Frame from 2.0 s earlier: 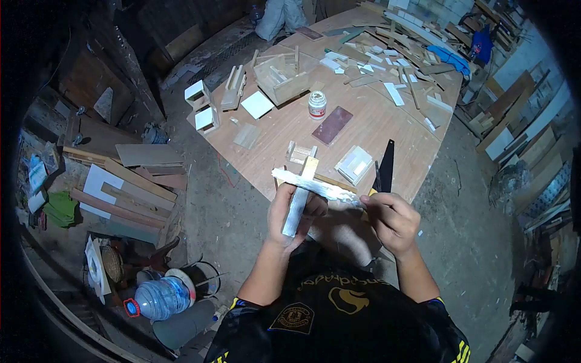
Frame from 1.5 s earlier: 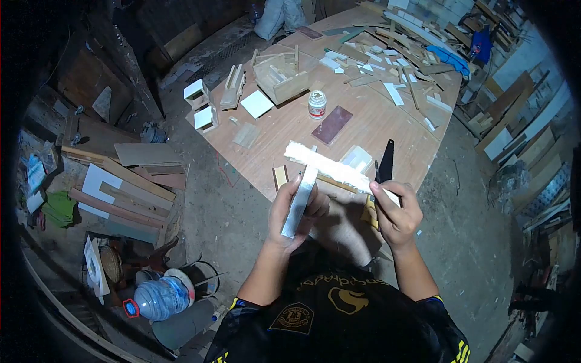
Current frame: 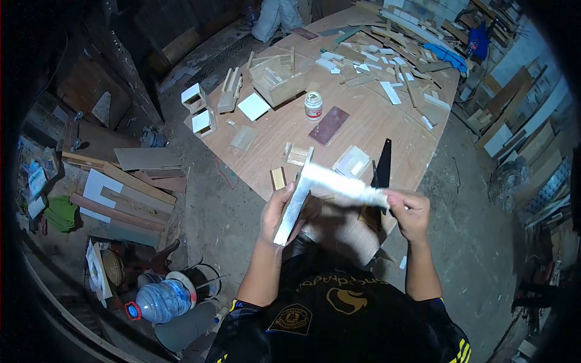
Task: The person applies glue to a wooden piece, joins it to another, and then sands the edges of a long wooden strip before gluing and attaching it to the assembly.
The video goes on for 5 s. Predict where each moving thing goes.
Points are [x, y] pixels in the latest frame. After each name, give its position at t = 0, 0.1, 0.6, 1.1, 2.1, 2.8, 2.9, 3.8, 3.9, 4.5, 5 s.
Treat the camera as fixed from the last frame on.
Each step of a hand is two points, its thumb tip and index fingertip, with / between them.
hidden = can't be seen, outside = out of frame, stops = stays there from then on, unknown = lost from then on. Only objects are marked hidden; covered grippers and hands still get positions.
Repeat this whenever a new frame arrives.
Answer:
short wooden strip: [293, 205] [295, 206] [303, 206] [299, 200] [295, 202] [313, 224] [315, 224] [321, 227] [322, 226] [316, 234] [312, 234]
flat glue-coated spreader blade: [347, 186] [342, 192] [361, 174] [343, 215] [347, 164] [363, 180] [362, 184] [367, 210] [368, 209] [356, 218] [355, 217]
left hand: [286, 184]/[303, 206] [285, 183]/[303, 201] [291, 184]/[310, 205] [287, 174]/[304, 196] [286, 181]/[299, 205] [315, 223]/[302, 222] [318, 223]/[305, 223] [325, 233]/[310, 226] [325, 237]/[312, 225] [319, 240]/[312, 224] [316, 238]/[308, 227]
right hand: [388, 197]/[382, 189] [382, 201]/[375, 194] [397, 193]/[391, 187] [382, 212]/[376, 209] [385, 182]/[379, 178] [401, 201]/[383, 201] [401, 204]/[381, 206] [405, 227]/[407, 205] [405, 231]/[407, 207] [396, 230]/[399, 208] [401, 238]/[406, 216]

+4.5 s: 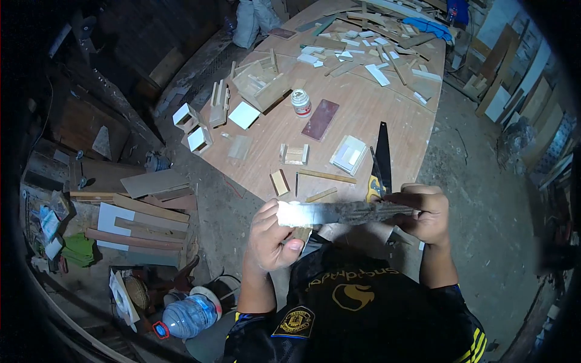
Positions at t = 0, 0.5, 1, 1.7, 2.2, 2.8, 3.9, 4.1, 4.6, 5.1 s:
short wooden strip: [301, 236] [298, 236] [303, 230] [298, 234] [311, 231] [304, 233] [313, 231] [310, 234] [311, 229] [305, 234]
flat glue-coated spreader blade: [343, 213] [342, 212] [352, 207] [349, 212] [360, 210] [358, 223] [360, 203] [361, 214] [356, 200] [351, 218]
left hand: [304, 241]/[299, 225] [301, 240]/[295, 229] [306, 238]/[295, 228] [301, 236]/[293, 227] [322, 235]/[301, 226] [318, 240]/[301, 228] [320, 240]/[307, 227] [321, 242]/[305, 228] [317, 241]/[305, 226] [308, 239]/[297, 228]
right hand: [389, 220]/[387, 197] [396, 227]/[395, 204] [405, 210]/[401, 193] [412, 210]/[404, 202] [416, 202]/[409, 207] [413, 206]/[418, 213] [415, 196]/[418, 204] [416, 198]/[412, 204] [417, 198]/[407, 195] [408, 220]/[409, 217]

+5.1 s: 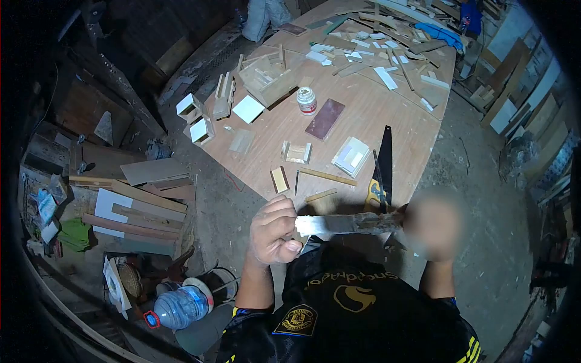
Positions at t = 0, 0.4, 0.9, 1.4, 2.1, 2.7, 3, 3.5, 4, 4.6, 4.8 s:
short wooden strip: [302, 238] [305, 239] [304, 239] [294, 240] [257, 169] [256, 134] [244, 139] [251, 144] [290, 167] [311, 206] [314, 215]
flat glue-coated spreader blade: [350, 223] [351, 217] [350, 215] [342, 219] [305, 163] [304, 80] [305, 86] [301, 92] [303, 87] [303, 87] hidden
left hand: [305, 243]/[294, 230] [308, 248]/[297, 233] [306, 248]/[293, 236] [295, 243]/[286, 234] [259, 174]/[252, 169] [255, 129]/[256, 135] [242, 136]/[245, 142] [251, 138]/[251, 144] [293, 159]/[290, 164] [313, 205]/[308, 209] [317, 210]/[311, 215]
right hand: [407, 230]/[408, 227] [407, 220]/[406, 220] [410, 219]/[405, 217] [397, 223]/[397, 220] [345, 167]/[340, 156] [318, 78]/[319, 78] [311, 79]/[312, 80] [302, 87]/[301, 82] [284, 163]/[293, 150] [310, 219]/[317, 207] [314, 226]/[320, 216]

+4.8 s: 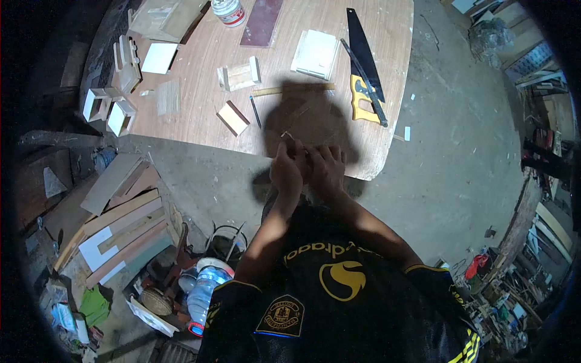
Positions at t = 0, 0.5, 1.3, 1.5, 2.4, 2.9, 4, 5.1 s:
left hand: [298, 141]/[292, 148] [274, 126]/[273, 121] [277, 128]/[278, 122] [277, 127]/[278, 122] [281, 128]/[279, 123] [280, 129]/[280, 123] [276, 130]/[279, 123] [277, 155]/[277, 150]
right hand: [302, 162]/[305, 147] [305, 156]/[309, 144] [299, 151]/[302, 141] [299, 150]/[302, 140] [298, 149]/[302, 140] [299, 149]/[303, 140] [312, 157]/[322, 145] [326, 153]/[324, 144]

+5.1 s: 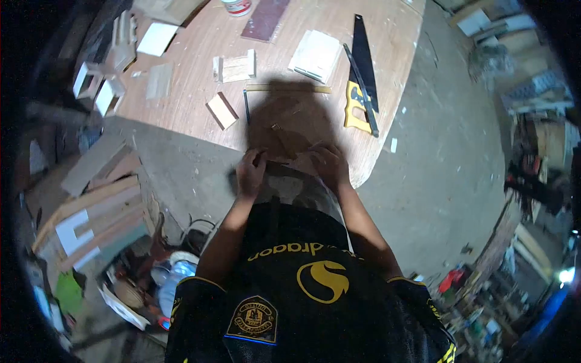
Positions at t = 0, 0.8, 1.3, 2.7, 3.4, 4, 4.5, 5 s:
left hand: [263, 154]/[263, 149] [294, 164]/[280, 151] [292, 162]/[282, 150] [263, 130]/[264, 118] [269, 132]/[265, 121] stops
right hand: [314, 158]/[313, 148] [301, 158]/[296, 143] stops

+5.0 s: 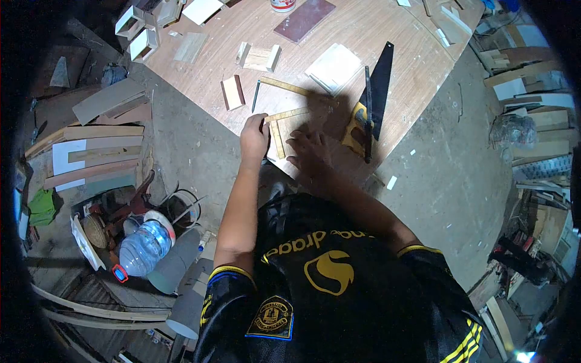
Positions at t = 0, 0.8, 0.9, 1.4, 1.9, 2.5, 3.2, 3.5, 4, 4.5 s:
left hand: [267, 124]/[265, 115] [266, 124]/[265, 114] [266, 125]/[264, 116] [275, 159]/[273, 153] [276, 162]/[276, 156] [277, 160]/[275, 154] [275, 159]/[274, 150] [275, 138]/[270, 129] [275, 135]/[269, 128] [266, 120]/[271, 114]
right hand: [291, 159]/[289, 141] [291, 158]/[290, 140] [291, 158]/[290, 141] [283, 163]/[284, 152] [284, 160]/[283, 144] stops

